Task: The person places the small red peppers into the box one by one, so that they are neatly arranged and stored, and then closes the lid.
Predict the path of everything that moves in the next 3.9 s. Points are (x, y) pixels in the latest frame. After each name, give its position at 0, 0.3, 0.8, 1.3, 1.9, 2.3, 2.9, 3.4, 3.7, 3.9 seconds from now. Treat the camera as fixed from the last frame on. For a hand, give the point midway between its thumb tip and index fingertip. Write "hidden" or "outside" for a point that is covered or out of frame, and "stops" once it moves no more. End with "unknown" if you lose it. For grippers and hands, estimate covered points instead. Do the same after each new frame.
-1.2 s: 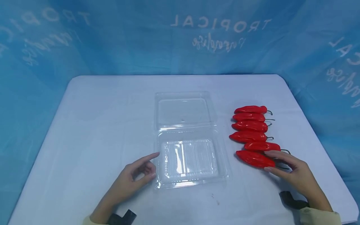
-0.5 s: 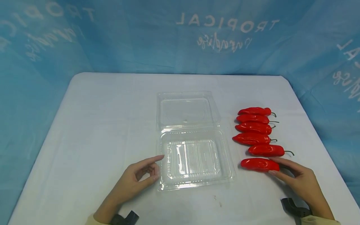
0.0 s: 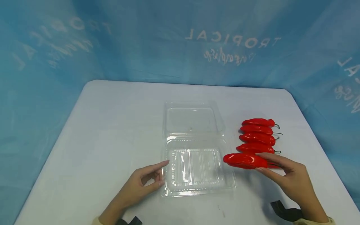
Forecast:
small red pepper: (246, 161) (204, 170) (194, 180) stops
small red pepper: (271, 164) (271, 164) (271, 164) (271, 164) (271, 164) (271, 163) (271, 163) (274, 159) (264, 152) (254, 152)
right hand: (253, 160) (215, 168) (200, 179) (219, 167) (278, 156) (273, 160) (274, 160) (279, 155) (272, 148) (261, 148)

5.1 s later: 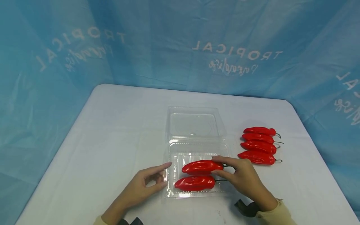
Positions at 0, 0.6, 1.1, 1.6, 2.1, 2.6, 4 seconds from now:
right hand: (208, 166) (200, 168) (200, 168) (251, 153) (264, 155) (261, 158) (262, 153)

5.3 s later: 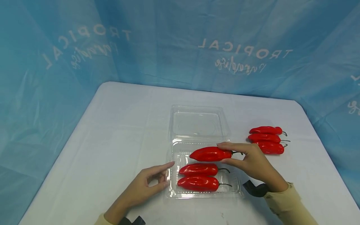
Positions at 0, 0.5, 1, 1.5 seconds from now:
small red pepper: (211, 154) (208, 156) (201, 157) (197, 157)
right hand: (217, 153) (210, 156) (203, 157) (200, 159)

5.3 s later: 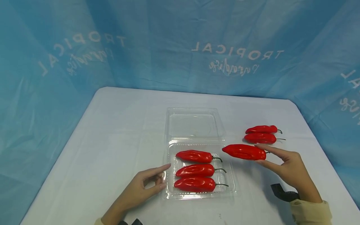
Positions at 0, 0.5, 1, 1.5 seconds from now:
small red pepper: (245, 152) (223, 161) (204, 174) (196, 183)
right hand: (253, 152) (232, 161) (213, 174) (203, 182)

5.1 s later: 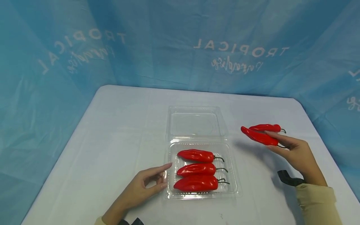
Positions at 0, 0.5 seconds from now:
small red pepper: (260, 137) (236, 143)
right hand: (263, 138) (240, 144)

